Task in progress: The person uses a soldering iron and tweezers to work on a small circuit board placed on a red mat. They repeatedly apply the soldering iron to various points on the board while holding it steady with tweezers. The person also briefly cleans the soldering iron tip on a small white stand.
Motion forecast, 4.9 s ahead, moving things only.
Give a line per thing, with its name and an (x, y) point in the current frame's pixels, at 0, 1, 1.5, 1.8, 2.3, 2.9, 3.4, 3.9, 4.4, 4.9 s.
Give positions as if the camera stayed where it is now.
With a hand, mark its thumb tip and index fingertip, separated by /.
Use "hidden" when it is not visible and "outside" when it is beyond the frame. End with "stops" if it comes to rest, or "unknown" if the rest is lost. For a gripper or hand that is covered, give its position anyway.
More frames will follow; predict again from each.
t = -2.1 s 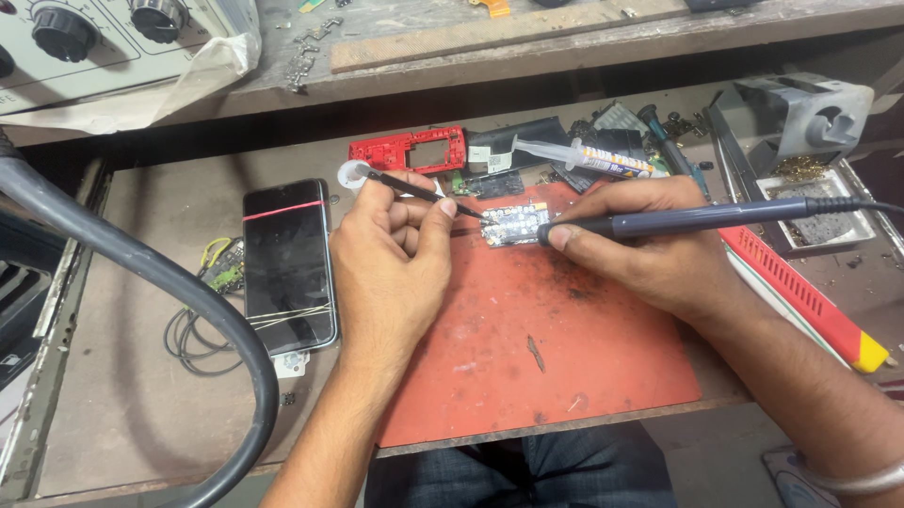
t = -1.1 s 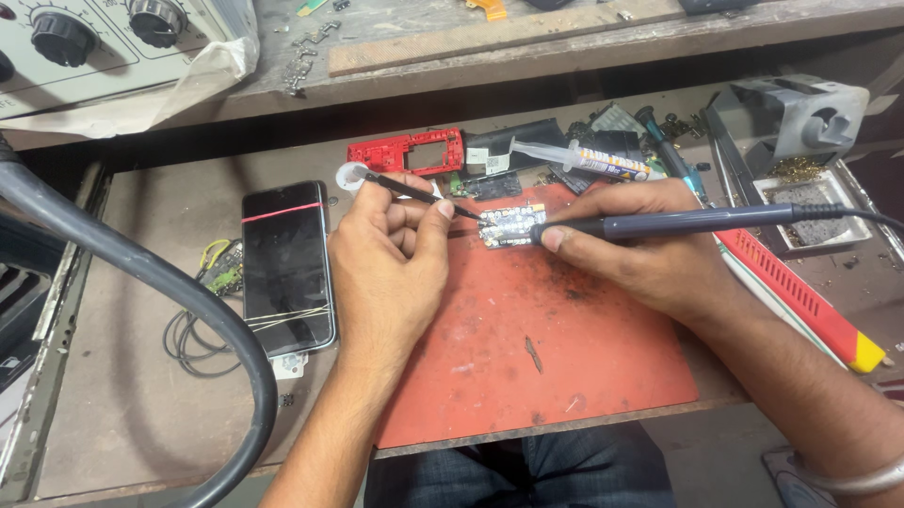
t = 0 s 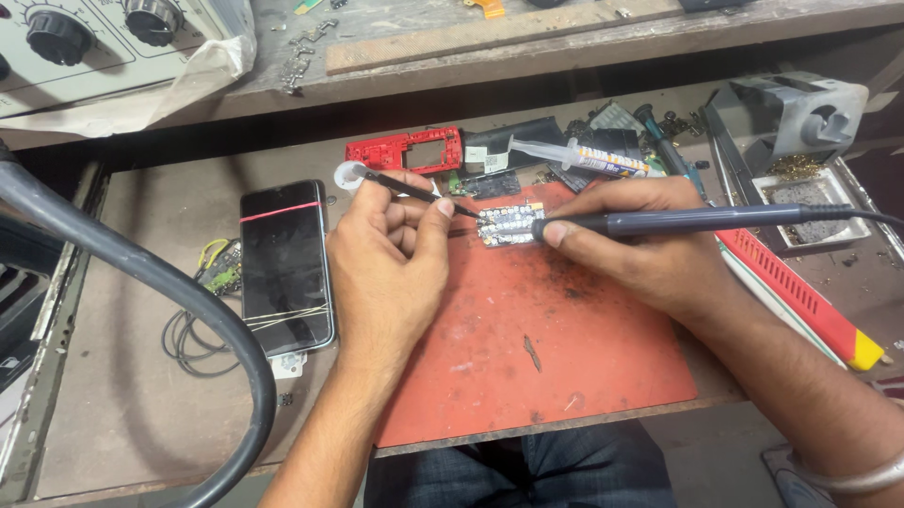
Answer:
blue soldering iron: (661, 222) (671, 193) (692, 171) (690, 171) (697, 157) stops
black metal tweezers: (422, 195) (372, 190) (385, 189) (411, 198) (446, 226) stops
white plastic solder spool: (350, 176) (351, 183) (393, 179) (459, 195) (497, 218) stops
left hand: (441, 203)/(429, 195) (358, 218)/(331, 158) (390, 192)/(375, 147) (456, 208)/(441, 165) (487, 231)/(478, 187) stops
right hand: (554, 234)/(552, 221) (574, 206)/(563, 178) (600, 175)/(591, 185) (601, 176)/(592, 186) (614, 157)/(609, 192) stops

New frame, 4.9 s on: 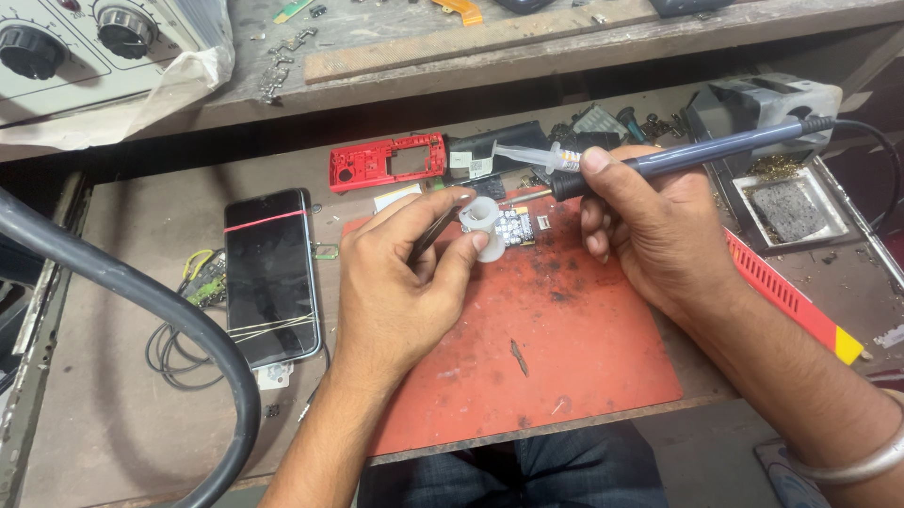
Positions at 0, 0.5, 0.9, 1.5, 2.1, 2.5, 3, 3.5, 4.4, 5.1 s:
black metal tweezers: (432, 231) (433, 231) (432, 231) (433, 232) (430, 231) (430, 235) (413, 236) (415, 238) stops
left hand: (475, 237)/(468, 194) (475, 238)/(468, 195) (475, 238)/(465, 194) (476, 239)/(469, 197) (474, 240)/(467, 196) (473, 239)/(464, 195) (460, 239)/(448, 196) (465, 240)/(452, 194) (470, 241)/(463, 197) (471, 240)/(464, 196)
right hand: (598, 159)/(594, 194) (597, 159)/(589, 195) (596, 159)/(593, 194) (595, 159)/(591, 196) (595, 159)/(591, 193) (594, 157)/(590, 190) (579, 160)/(581, 197) (583, 157)/(584, 198) stops

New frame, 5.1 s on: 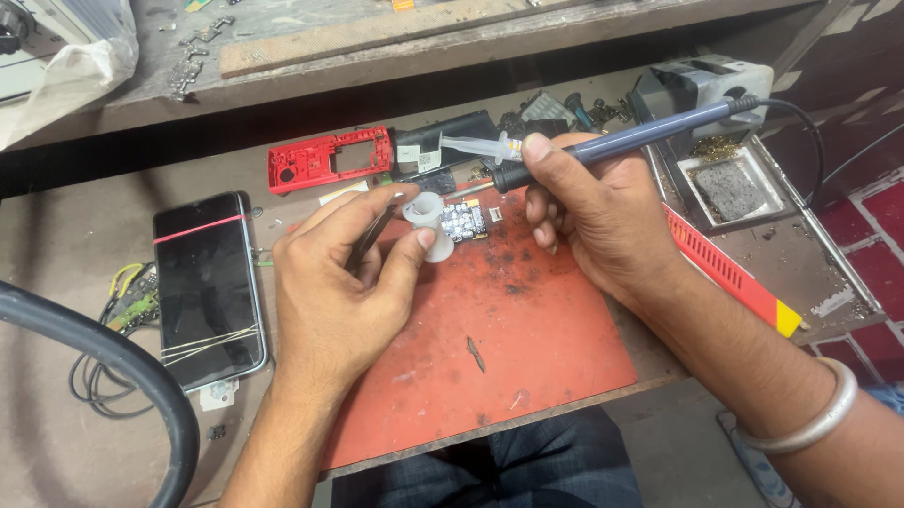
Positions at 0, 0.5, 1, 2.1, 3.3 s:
blue soldering iron: (616, 143) (617, 142) (617, 143) (632, 148) outside
black metal tweezers: (369, 237) (369, 236) (369, 238) (255, 193) (671, 123)
white plastic solder spool: (428, 226) (428, 225) (429, 227) (265, 210) (261, 238)
left hand: (422, 236)/(412, 190) (422, 238)/(412, 193) (422, 236)/(412, 194) (259, 218)/(237, 183) (635, 147)/(664, 80)
right hand: (537, 145)/(534, 181) (539, 145)/(539, 185) (538, 147)/(536, 182) (548, 145)/(542, 166) (856, 146)/(838, 129)

